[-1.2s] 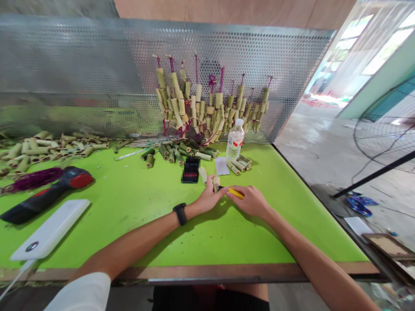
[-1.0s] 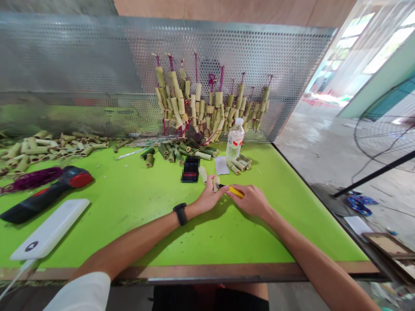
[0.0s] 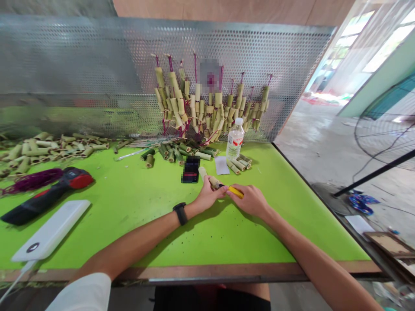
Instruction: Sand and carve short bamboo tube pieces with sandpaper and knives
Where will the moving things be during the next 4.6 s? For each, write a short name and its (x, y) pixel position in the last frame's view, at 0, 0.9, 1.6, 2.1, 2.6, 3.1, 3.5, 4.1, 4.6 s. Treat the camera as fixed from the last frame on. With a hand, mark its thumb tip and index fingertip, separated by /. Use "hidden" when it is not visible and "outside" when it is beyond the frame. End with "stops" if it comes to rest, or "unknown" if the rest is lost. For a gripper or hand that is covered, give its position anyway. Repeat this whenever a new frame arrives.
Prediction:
short pale bamboo tube: (215, 183) (216, 187) (217, 185) (219, 186) (222, 188) (218, 187) (218, 184) (219, 186) (222, 187)
left hand: (230, 187)/(214, 180) (220, 175)/(214, 179) (228, 187)/(224, 180) (226, 181)/(222, 183) (223, 177)/(220, 184) (224, 181)/(219, 182) (220, 179)/(216, 180) (220, 177)/(217, 180) (223, 182)/(220, 183)
right hand: (227, 191)/(228, 196) (230, 188)/(232, 194) (230, 187)/(233, 193) (230, 187)/(234, 194) (230, 189)/(233, 194) (230, 192)/(236, 199) (231, 188)/(236, 194) (231, 191)/(237, 198) (233, 193)/(232, 193)

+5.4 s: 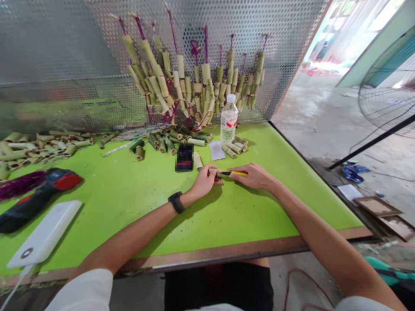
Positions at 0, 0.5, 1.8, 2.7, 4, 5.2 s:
right hand: (230, 174)/(228, 171) (232, 166)/(232, 165) (230, 175)/(227, 170) (231, 176)/(223, 170) (227, 177)/(227, 178) (224, 180)/(224, 180)

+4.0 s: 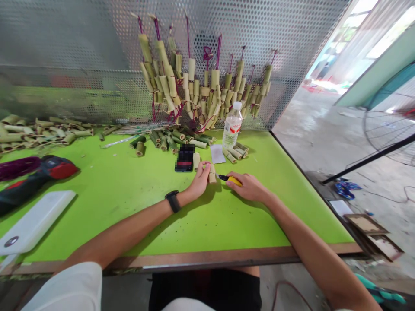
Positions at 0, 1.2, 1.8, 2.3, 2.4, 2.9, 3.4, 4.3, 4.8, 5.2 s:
right hand: (225, 181)/(225, 182) (223, 184)/(223, 184) (223, 185)/(228, 190) (226, 180)/(226, 184) (225, 181)/(228, 186) (221, 184)/(226, 189) (221, 181)/(223, 186) (219, 183)/(220, 186) (218, 183)/(220, 189) (219, 182)/(219, 185)

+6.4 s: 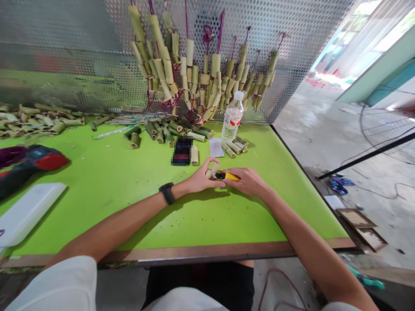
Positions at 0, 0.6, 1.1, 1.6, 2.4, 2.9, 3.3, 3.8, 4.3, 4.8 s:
yellow and black utility knife: (229, 176) (229, 179) (227, 179) (227, 178) (224, 176) (223, 177) (232, 168) (232, 171) stops
left hand: (227, 185)/(218, 163) (228, 188)/(220, 172) (225, 183)/(217, 169) (226, 180)/(217, 164) (224, 176)/(216, 162) (223, 174)/(213, 161) (223, 174)/(218, 164) (224, 172)/(222, 168) (226, 175)/(217, 169) (217, 164)/(212, 164)
right hand: (223, 179)/(222, 176) (226, 182)/(230, 188) (223, 183)/(226, 186) (222, 181)/(226, 186) (220, 178)/(220, 178) (218, 177)/(218, 176) (226, 168)/(227, 166) (226, 171)/(225, 169) (226, 175)/(226, 177) (225, 174)/(228, 178)

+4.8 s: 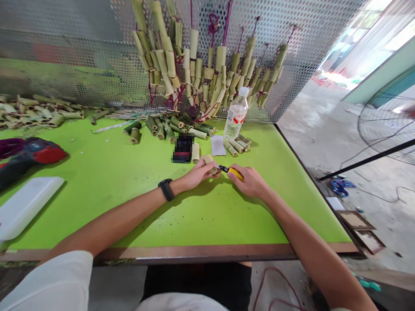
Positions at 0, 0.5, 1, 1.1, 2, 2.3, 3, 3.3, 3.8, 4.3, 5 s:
yellow and black utility knife: (233, 172) (228, 175) (225, 176) (225, 176) (225, 176) (226, 174) (228, 171) (233, 167) (232, 167) (225, 174) (227, 170)
short pale bamboo tube: (210, 162) (211, 164) (210, 164) (210, 164) (209, 162) (209, 162) (209, 164) (207, 150) (204, 151) (209, 162) (209, 163)
left hand: (219, 162)/(213, 162) (226, 176)/(215, 158) (227, 172)/(214, 158) (227, 172)/(214, 158) (224, 168)/(212, 156) (224, 167)/(211, 156) (224, 169)/(213, 157) (207, 156)/(208, 148) (215, 157)/(204, 144) (224, 171)/(211, 155) (226, 168)/(212, 158)
right hand: (226, 172)/(230, 177) (222, 176)/(226, 180) (218, 178)/(219, 180) (218, 178)/(219, 179) (218, 177)/(218, 176) (219, 175)/(219, 175) (222, 171)/(222, 174) (227, 166)/(227, 169) (226, 167)/(225, 169) (221, 175)/(222, 179) (223, 171)/(221, 173)

